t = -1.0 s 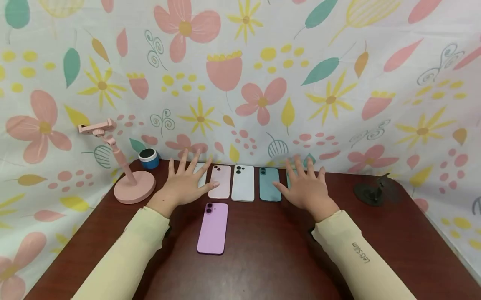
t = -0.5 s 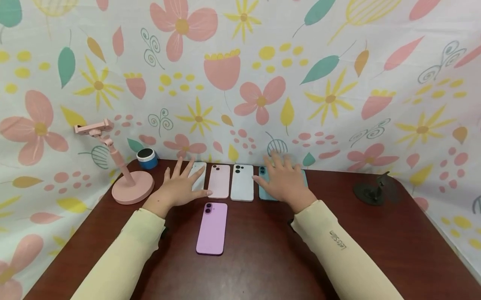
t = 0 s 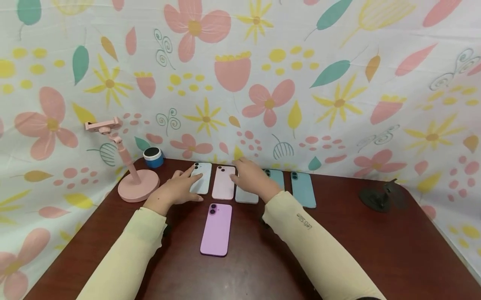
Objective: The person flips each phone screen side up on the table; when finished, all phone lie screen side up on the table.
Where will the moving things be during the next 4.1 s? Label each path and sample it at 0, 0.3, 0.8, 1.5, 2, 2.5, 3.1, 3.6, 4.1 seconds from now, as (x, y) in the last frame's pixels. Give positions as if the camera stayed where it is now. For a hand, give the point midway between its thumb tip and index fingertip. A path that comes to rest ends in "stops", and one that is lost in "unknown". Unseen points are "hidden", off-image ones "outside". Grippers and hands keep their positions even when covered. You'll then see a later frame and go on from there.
left hand: (210, 185) (206, 188) (204, 190) (202, 190) (203, 188) (203, 192) (205, 193) (204, 193) (210, 191)
right hand: (239, 169) (224, 166) (217, 165) (217, 169) (213, 167) (219, 167) (222, 165) (224, 165) (221, 161)

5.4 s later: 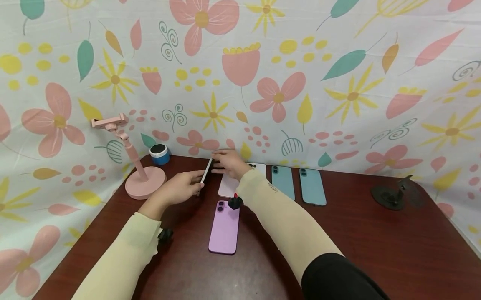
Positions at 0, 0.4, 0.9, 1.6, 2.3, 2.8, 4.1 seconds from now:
left hand: (212, 177) (209, 176) (202, 177) (203, 184) (206, 189) (230, 184) (233, 199)
right hand: (220, 154) (217, 154) (217, 159) (217, 166) (224, 168) (247, 159) (247, 166)

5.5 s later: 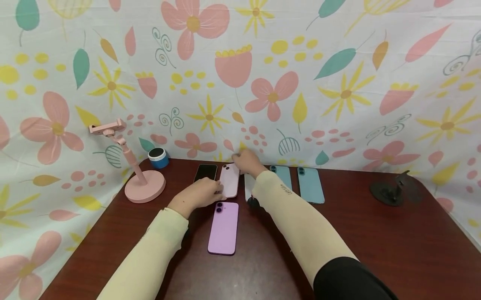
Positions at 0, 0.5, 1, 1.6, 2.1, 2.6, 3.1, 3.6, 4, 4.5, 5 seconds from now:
left hand: (229, 199) (237, 201) (237, 197) (240, 180) (237, 178) (232, 177) (230, 178) (228, 182) (229, 183) (228, 186) (229, 189)

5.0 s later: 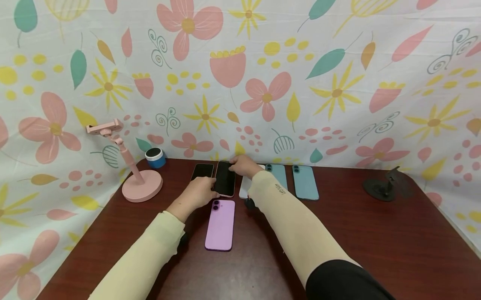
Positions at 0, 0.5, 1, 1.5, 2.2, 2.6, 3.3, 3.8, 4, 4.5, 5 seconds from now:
left hand: (225, 187) (225, 196) (226, 192) (250, 183) (256, 196) (253, 202) stops
right hand: (237, 166) (237, 167) (237, 164) (257, 149) (269, 160) (268, 162) (265, 162) (264, 165) (260, 165) (258, 166) (261, 157)

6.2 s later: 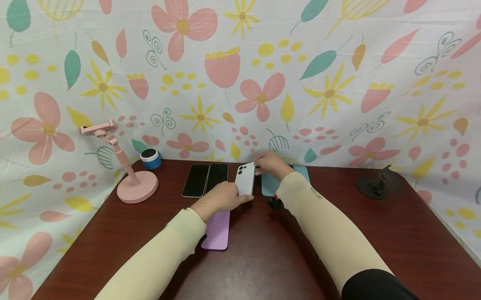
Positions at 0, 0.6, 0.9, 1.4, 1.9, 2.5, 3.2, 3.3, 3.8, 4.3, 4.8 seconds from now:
left hand: (251, 202) (249, 200) (253, 196) (250, 180) (247, 181) (245, 183) (243, 185) (243, 184) (244, 185) (244, 189) (244, 198)
right hand: (261, 162) (262, 161) (262, 161) (258, 158) (253, 158) (253, 158) (253, 160) (253, 160) (249, 163) (250, 166) (252, 168)

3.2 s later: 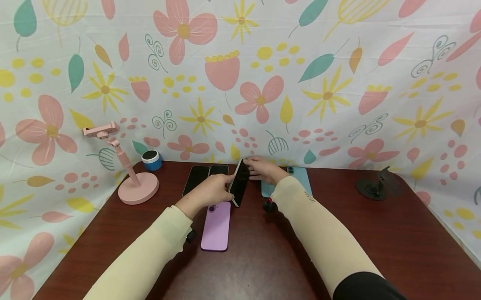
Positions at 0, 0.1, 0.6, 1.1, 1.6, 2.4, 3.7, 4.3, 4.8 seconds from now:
left hand: (243, 186) (242, 185) (243, 186) (244, 190) (244, 199) (254, 191) (273, 199) (274, 203) (274, 204)
right hand: (253, 161) (252, 161) (249, 164) (250, 168) (251, 169) (267, 156) (285, 165) stops

